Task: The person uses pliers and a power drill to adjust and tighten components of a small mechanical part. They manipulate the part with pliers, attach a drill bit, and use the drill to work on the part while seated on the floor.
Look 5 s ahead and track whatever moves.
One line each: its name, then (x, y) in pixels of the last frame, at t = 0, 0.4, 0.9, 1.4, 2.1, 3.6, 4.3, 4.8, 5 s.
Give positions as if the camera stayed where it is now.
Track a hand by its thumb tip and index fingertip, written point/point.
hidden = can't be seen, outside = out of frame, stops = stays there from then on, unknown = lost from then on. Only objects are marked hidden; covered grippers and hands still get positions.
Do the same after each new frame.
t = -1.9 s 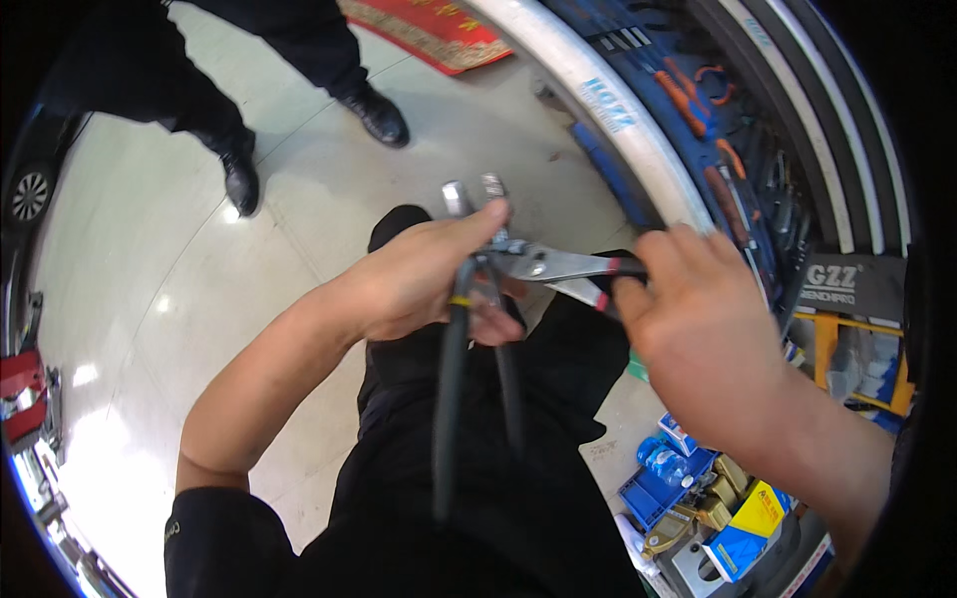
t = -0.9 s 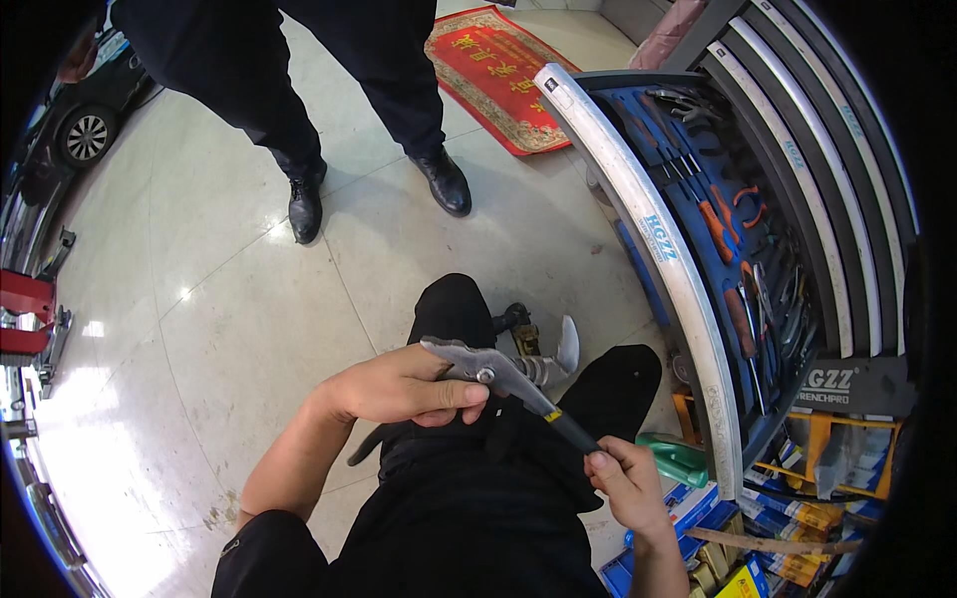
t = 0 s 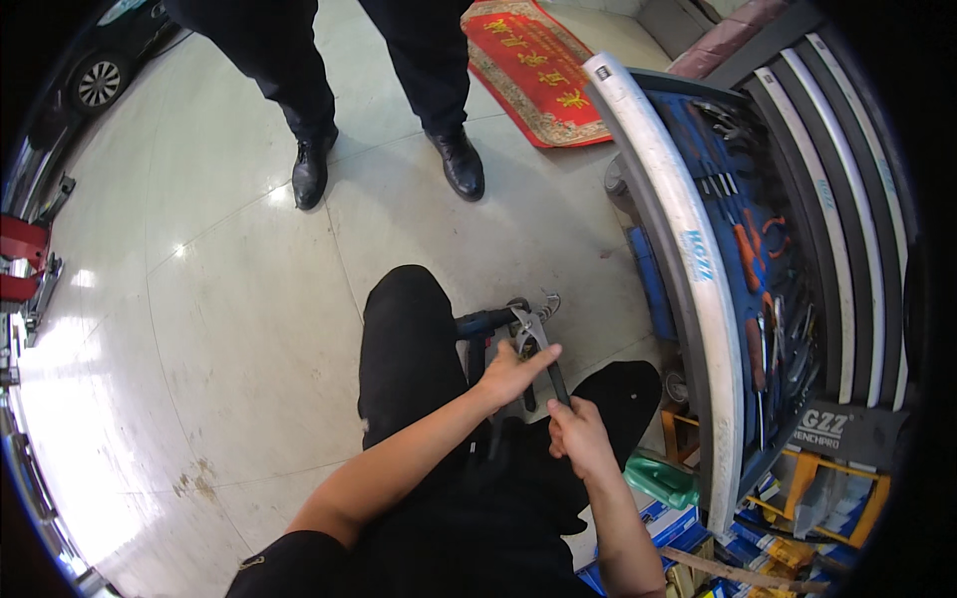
groove-joint pliers with black and yellow handles: (541, 359) (532, 365) (522, 360) (512, 366) (503, 370) (503, 371) (485, 351) (458, 380) (428, 410)
blue cordless drill with socket bit: (481, 326) (481, 326) (481, 326) (481, 326) (481, 326) (481, 326) (463, 319) (464, 311) (446, 329)
yellow pipe wrench: (528, 347) (528, 347) (528, 347) (528, 347) (522, 355) (521, 358) (512, 349) (541, 319) (531, 349)
tool cabinet drawer with silver handle: (703, 277) (703, 277) (703, 277) (715, 261) (791, 219) stops
left hand: (550, 351)/(515, 349) (540, 340)/(542, 366) (547, 370)/(550, 380) (525, 385)/(529, 394) (514, 396)/(512, 396) (514, 397)/(513, 397) (476, 390)/(487, 386) (435, 441)/(452, 429) (408, 472)/(410, 460)
right hand: (551, 400)/(555, 418) (539, 372)/(550, 375) (530, 392)/(538, 390) (633, 432)/(647, 421) (514, 384)/(523, 382) (517, 381)/(524, 378) (518, 371)/(525, 355) (551, 294)/(570, 296) (559, 322)/(566, 318)

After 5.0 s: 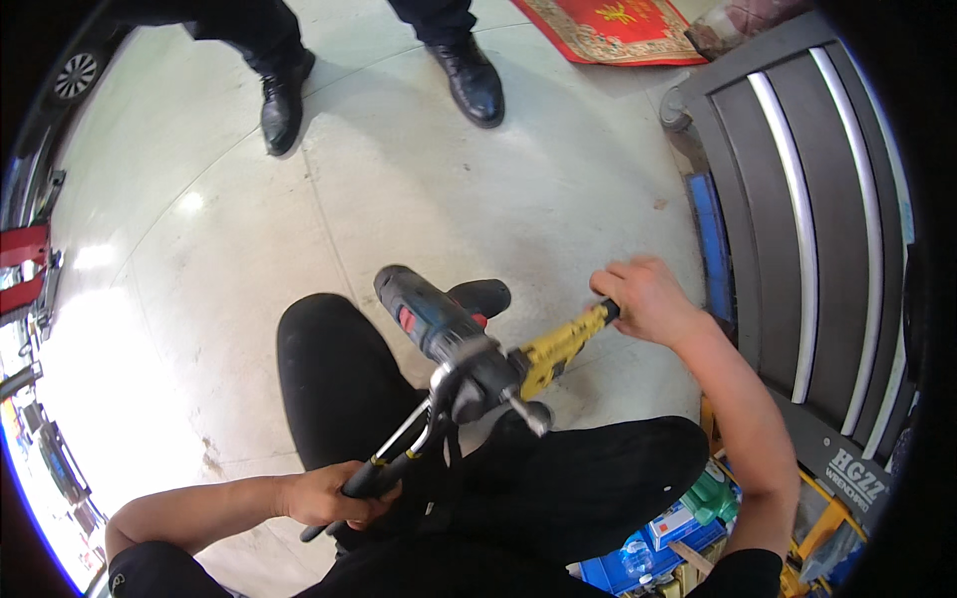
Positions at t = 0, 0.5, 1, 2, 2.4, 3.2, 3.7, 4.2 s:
groove-joint pliers with black and yellow handles: (411, 437) (418, 455) (469, 355) (501, 330) (495, 330) (478, 301) (411, 317) (395, 370)
blue cordless drill with socket bit: (437, 323) (431, 358) (454, 271) (502, 240) (498, 239) (471, 219) (413, 244) (429, 277)
yellow pipe wrench: (561, 347) (564, 364) (541, 322) (589, 277) (566, 275) (507, 291) (482, 312) (527, 313)
left hand: (381, 522)/(386, 504) (386, 501)/(387, 488) (464, 410)/(457, 419) (490, 372)/(488, 366) (483, 367)/(478, 369) (468, 359)/(468, 348) (371, 395)/(387, 379) (363, 433)/(370, 430)
right hand: (602, 305)/(613, 302) (649, 296)/(653, 300) (540, 397)/(560, 376) (599, 306)/(597, 316) (562, 317)/(557, 328) (472, 363)/(501, 350) (516, 324)/(526, 308) (598, 269)/(597, 270)

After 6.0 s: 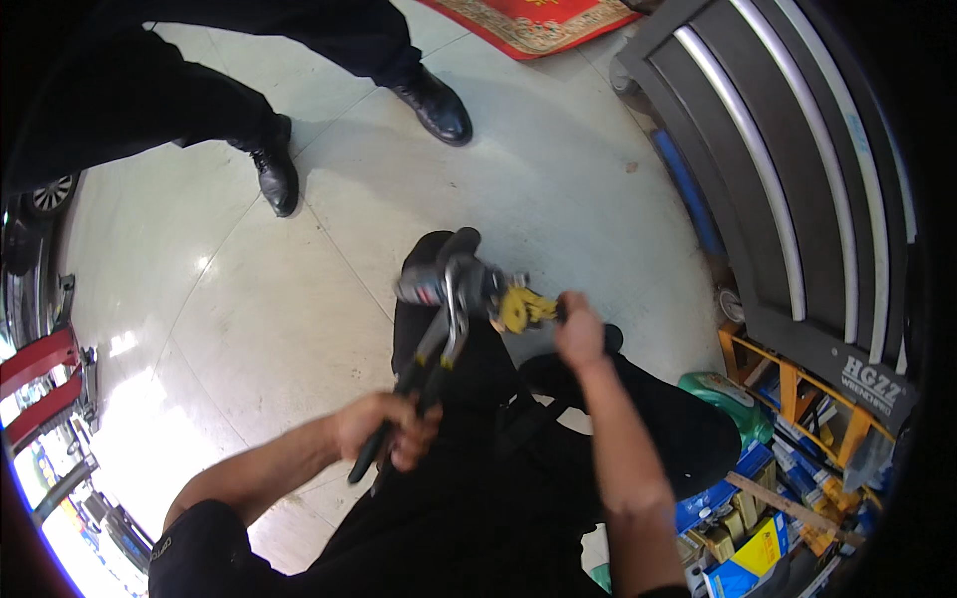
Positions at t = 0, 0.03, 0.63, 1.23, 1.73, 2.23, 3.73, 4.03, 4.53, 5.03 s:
groove-joint pliers with black and yellow handles: (434, 359) (431, 377) (511, 356) (457, 316) (521, 308) (476, 377) (514, 306) (534, 296) (545, 287) (534, 276)
blue cordless drill with socket bit: (431, 284) (440, 301) (502, 280) (450, 257) (501, 225) (490, 293) (488, 257) (496, 253) (523, 246) (505, 229)
yellow pipe wrench: (526, 308) (534, 310) (551, 332) (521, 306) (563, 268) (573, 288) (562, 291) (562, 286) (603, 291) (586, 289)
left hand: (422, 430)/(426, 418) (413, 447)/(420, 435) (515, 385)/(513, 401) (445, 383)/(451, 374) (527, 350)/(522, 362) (451, 438)/(454, 427) (514, 358)/(522, 351) (541, 328)/(550, 335) (542, 321)/(564, 326) (536, 319)/(585, 314)
right hand: (558, 320)/(561, 298) (570, 303)/(569, 280) (537, 385)/(552, 375) (543, 352)/(554, 353) (556, 353)/(569, 332) (624, 221)/(623, 223) (591, 326)/(599, 320) (557, 308)/(568, 312) (578, 300)/(581, 316) (487, 248)/(500, 231)

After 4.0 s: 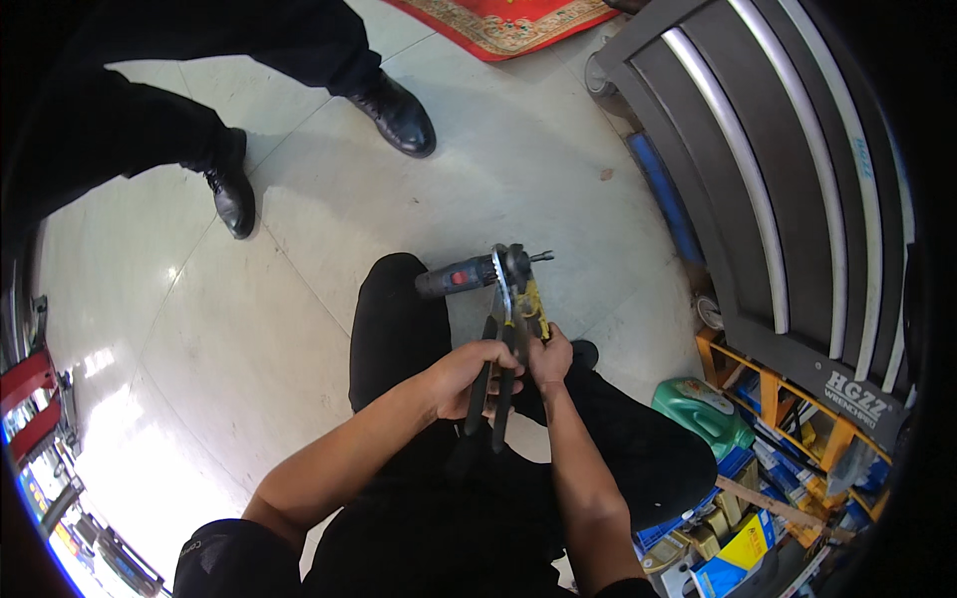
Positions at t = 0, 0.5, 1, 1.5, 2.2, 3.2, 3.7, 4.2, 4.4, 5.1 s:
groove-joint pliers with black and yellow handles: (501, 329) (513, 320) (500, 315) (472, 318) hidden hidden hidden hidden hidden hidden
blue cordless drill with socket bit: (461, 277) (488, 276) (470, 249) (647, 269) (641, 484) (611, 488) (630, 506) (620, 497) (607, 500) (627, 536)
yellow pipe wrench: (532, 305) (575, 307) (554, 311) stops
left hand: (510, 364)/(519, 369) (510, 358)/(535, 359) (503, 365)/(556, 350) (500, 341)/(510, 353) (506, 401)/(551, 415) (647, 321)/(596, 416) (669, 327)/(612, 424) (650, 354)/(600, 439) (659, 354)/(608, 436) (664, 477)/(602, 522)
right hand: (528, 327)/(540, 330) (550, 318)/(553, 333) (451, 271)/(464, 250) (636, 325)/(617, 314) (569, 461)/(592, 428) (534, 474)/(541, 435) (553, 494)/(560, 475) (544, 473)/(553, 465) (547, 453)/(561, 454) (537, 502)/(548, 478)

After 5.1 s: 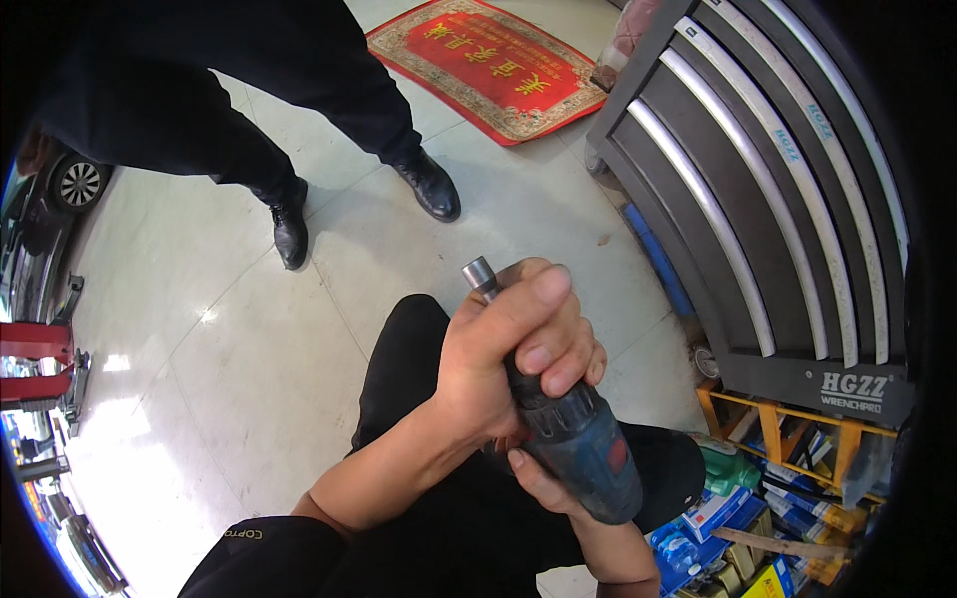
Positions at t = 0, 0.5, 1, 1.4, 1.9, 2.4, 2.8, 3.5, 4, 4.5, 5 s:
blue cordless drill with socket bit: (580, 441) (614, 385) (545, 405) (549, 439) (602, 430) (591, 435) (610, 436) (599, 411) (666, 400) (659, 436) (702, 367)
left hand: (536, 257)/(522, 330) (500, 195)/(546, 251) (573, 276)/(583, 309) (590, 318)/(572, 369) (451, 219)/(562, 270) (401, 229)/(493, 310) (411, 229)/(590, 255) (528, 232)/(588, 285) (380, 224)/(549, 215) (437, 250)/(602, 257) (492, 361)/(497, 365)
right hand: (509, 447)/(519, 421) (552, 430)/(545, 383) (538, 387)/(560, 366) (526, 411)/(542, 389) (541, 428)/(546, 412) (541, 434)/(553, 404) (543, 443)/(551, 418) (539, 442)/(534, 414) (608, 441)/(593, 383) (600, 502)/(567, 433) (665, 371)/(658, 338)

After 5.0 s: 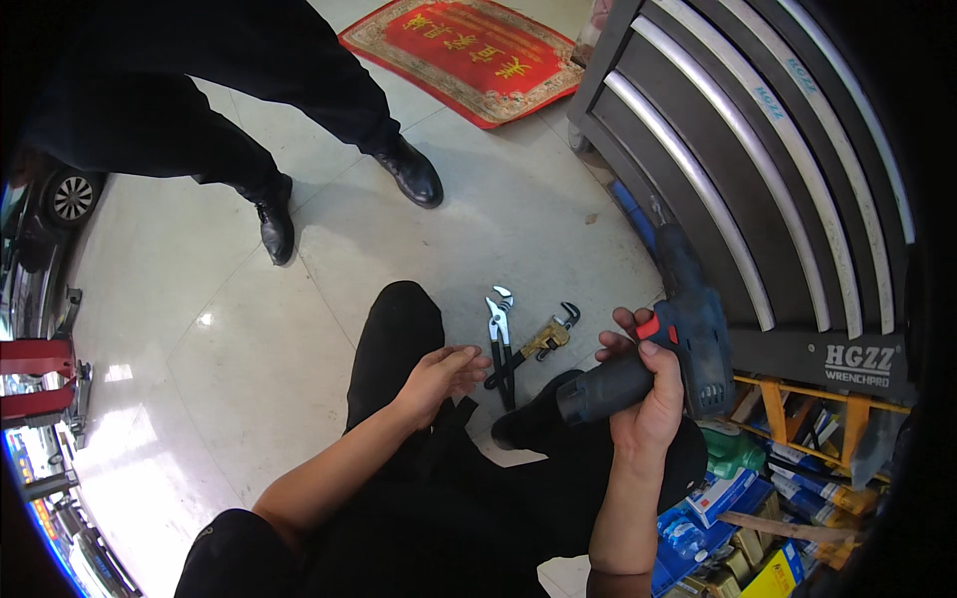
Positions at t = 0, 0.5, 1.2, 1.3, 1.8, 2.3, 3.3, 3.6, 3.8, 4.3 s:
groove-joint pliers with black and yellow handles: (501, 341) (503, 342) (427, 302) (446, 294) (491, 305) (492, 303) (502, 302) (503, 298) (505, 293) (510, 289)
blue cordless drill with socket bit: (691, 341) (624, 270) (573, 236) (583, 237) (583, 261) (582, 267) (567, 265) (582, 279) (572, 268) (576, 270)
left hand: (471, 348)/(480, 352) (518, 370)/(496, 357) (440, 357)/(434, 332) (454, 359)/(456, 334) (475, 368)/(489, 344) (468, 367)/(479, 348) (505, 344)/(497, 338) (503, 342)/(493, 331) (504, 333)/(494, 323) (502, 328)/(492, 312)
right hand: (649, 346)/(641, 312) (597, 299)/(577, 281) (563, 278)/(537, 269) (573, 285)/(548, 275) (569, 314)/(548, 295) (560, 319)/(544, 295) (549, 317)/(537, 305) (551, 337)/(543, 320) (552, 321)/(536, 314) (580, 328)/(547, 319)

